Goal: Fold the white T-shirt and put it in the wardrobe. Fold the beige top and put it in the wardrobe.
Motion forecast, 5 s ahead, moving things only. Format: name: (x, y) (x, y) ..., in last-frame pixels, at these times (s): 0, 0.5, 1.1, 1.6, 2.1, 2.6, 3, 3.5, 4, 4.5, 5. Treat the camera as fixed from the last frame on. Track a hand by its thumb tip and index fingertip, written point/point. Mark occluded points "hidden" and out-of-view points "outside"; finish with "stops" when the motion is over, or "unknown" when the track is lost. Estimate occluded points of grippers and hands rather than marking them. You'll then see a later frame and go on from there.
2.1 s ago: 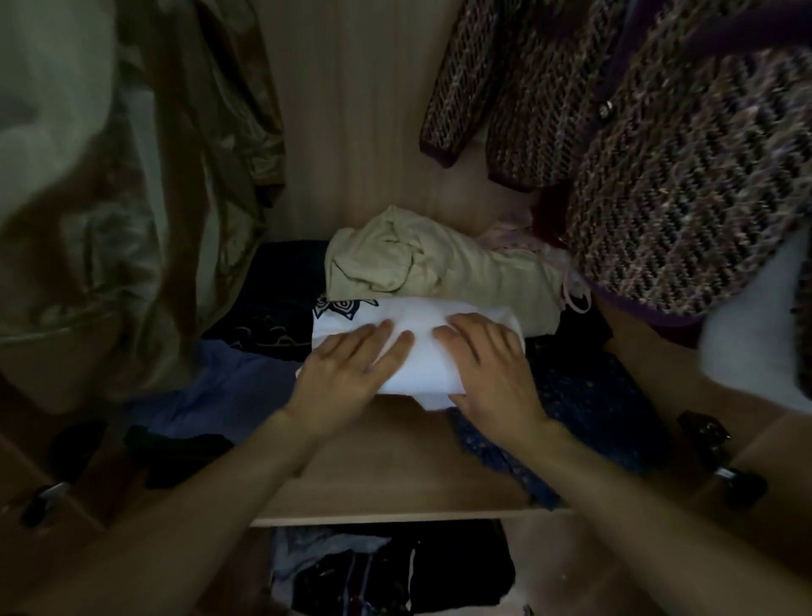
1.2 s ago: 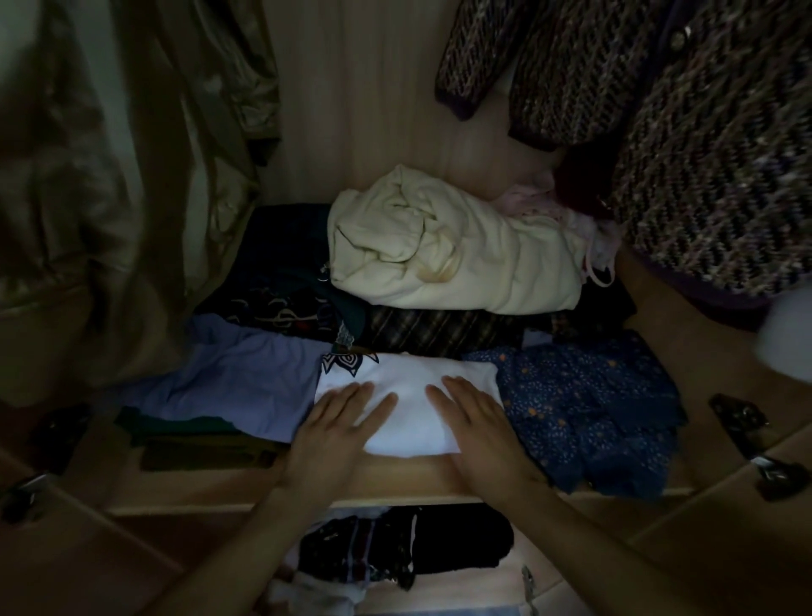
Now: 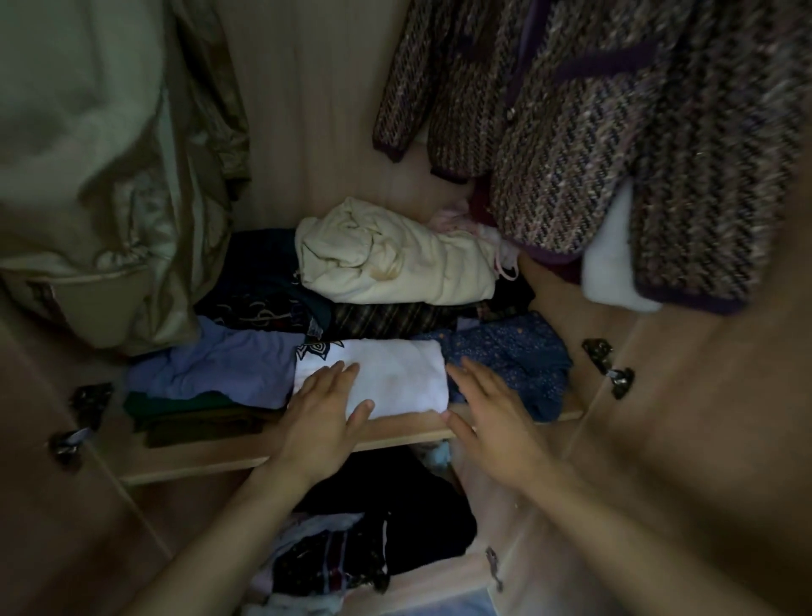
left hand: (369, 401)/(353, 365) (504, 578)/(448, 499) outside unknown
right hand: (444, 410)/(450, 365) (575, 554)/(568, 477) outside unknown

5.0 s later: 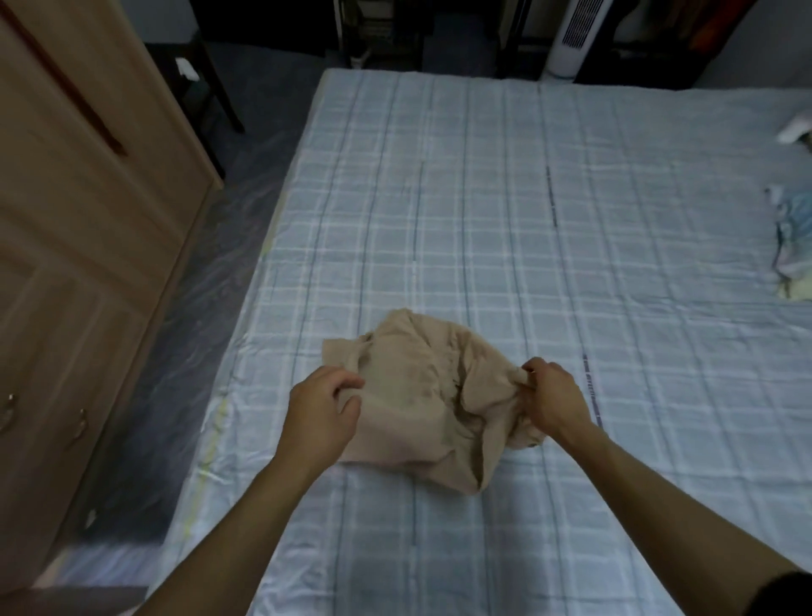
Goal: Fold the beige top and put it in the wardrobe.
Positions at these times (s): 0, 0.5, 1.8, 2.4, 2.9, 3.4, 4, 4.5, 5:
beige long-sleeved top: (425, 400) (427, 439) (459, 473) (452, 438) (468, 410) (444, 413) (444, 505) (471, 523) (466, 503)
left hand: (353, 401)/(362, 385) (408, 410)/(419, 386) (565, 456)/(537, 473) (398, 456)/(423, 457) (300, 397)/(315, 399) (180, 545)/(213, 516) unknown
right hand: (530, 386)/(524, 382) (423, 497)/(436, 411) (519, 520)/(535, 463) (704, 446)/(677, 433) outside outside unknown

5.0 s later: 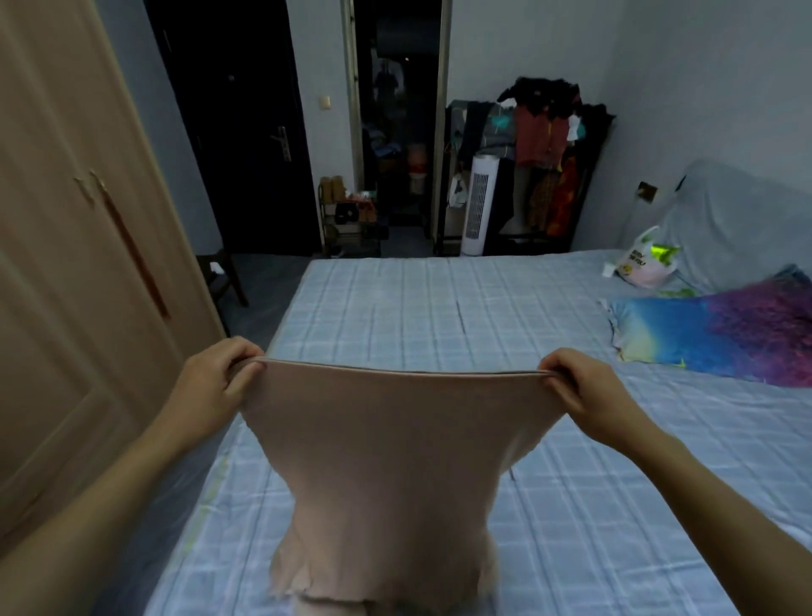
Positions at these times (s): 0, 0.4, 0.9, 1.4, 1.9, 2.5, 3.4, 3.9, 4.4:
beige long-sleeved top: (396, 483) (403, 447) (384, 325) (398, 352) (398, 497) (396, 571) (396, 571) (395, 576) (397, 581)
left hand: (256, 365)/(263, 368) (288, 317)/(291, 320) (267, 189)/(277, 189) (267, 282)/(274, 281) (269, 533)/(276, 538) (288, 575)/(290, 576) (364, 455)/(365, 452) (379, 459)/(381, 436) (378, 446)/(376, 450)
right hand: (548, 377)/(543, 379) (506, 328)/(502, 327) (489, 198)/(485, 196) (519, 287)/(512, 283) (534, 532)/(529, 533) (488, 580)/(491, 561) (422, 457)/(423, 451) (393, 461)/(386, 444) (426, 452)/(421, 453)

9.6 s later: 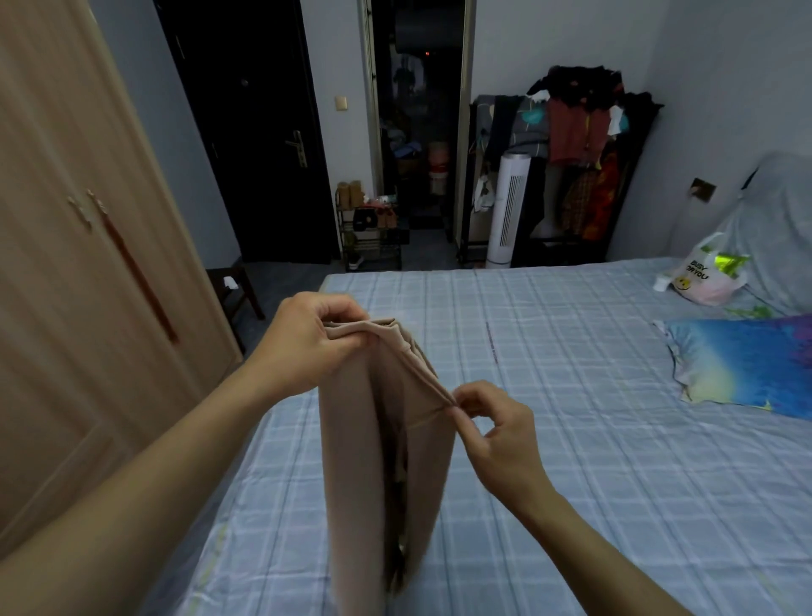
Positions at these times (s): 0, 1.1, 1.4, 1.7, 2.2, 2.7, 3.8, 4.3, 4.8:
beige long-sleeved top: (383, 457) (410, 454) (421, 465) (413, 477) (424, 342) (416, 463) outside stops
left hand: (377, 334)/(374, 333) (362, 337)/(366, 333) (372, 366)/(373, 362) (377, 346)/(377, 344) (369, 264)/(369, 261) (368, 502)/(371, 494) outside (405, 581)/(398, 556) (417, 552)/(411, 522)
right hand: (451, 407)/(449, 404) (472, 368)/(467, 353) (483, 383)/(479, 389) (469, 368)/(464, 367) (473, 262)/(469, 259) (472, 477)/(469, 475) outside (460, 581)/(461, 560) (464, 542)/(479, 535)

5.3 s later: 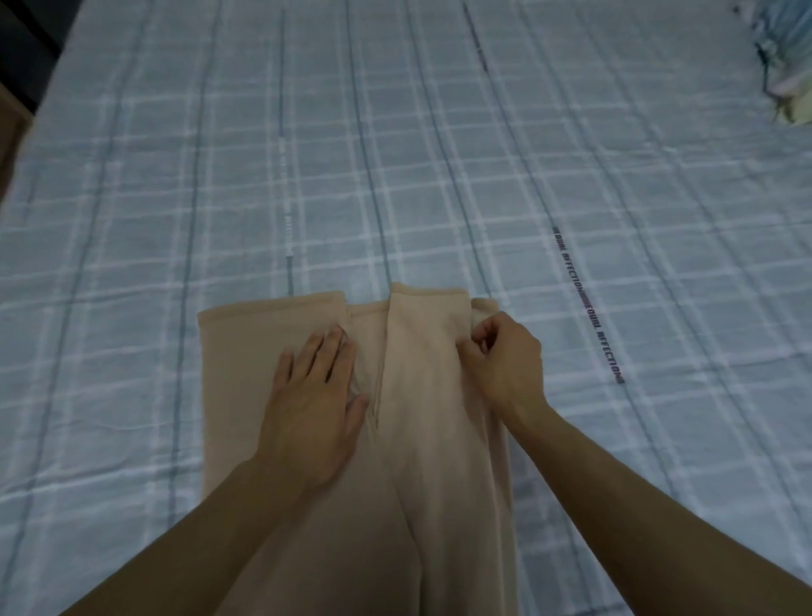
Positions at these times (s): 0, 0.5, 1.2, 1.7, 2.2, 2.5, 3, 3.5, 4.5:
beige long-sleeved top: (370, 489) (363, 490) (376, 519) (377, 534) (366, 540) (375, 552) (382, 549) (390, 555) (396, 560)
left hand: (361, 396)/(344, 350) (364, 391)/(345, 350) (338, 389)/(337, 360) (336, 425)/(336, 388) (359, 469)/(342, 426) (356, 469)/(341, 422) (382, 502)/(357, 452) (366, 525)/(367, 479) (366, 483)/(367, 445)
right hand: (466, 340)/(472, 343) (474, 336)/(473, 344) (469, 350)/(477, 315) (504, 419)/(511, 388) (557, 402)/(561, 420) (675, 433)/(670, 441) (630, 461)/(686, 455) (419, 592)/(424, 559) (413, 547)/(429, 541)

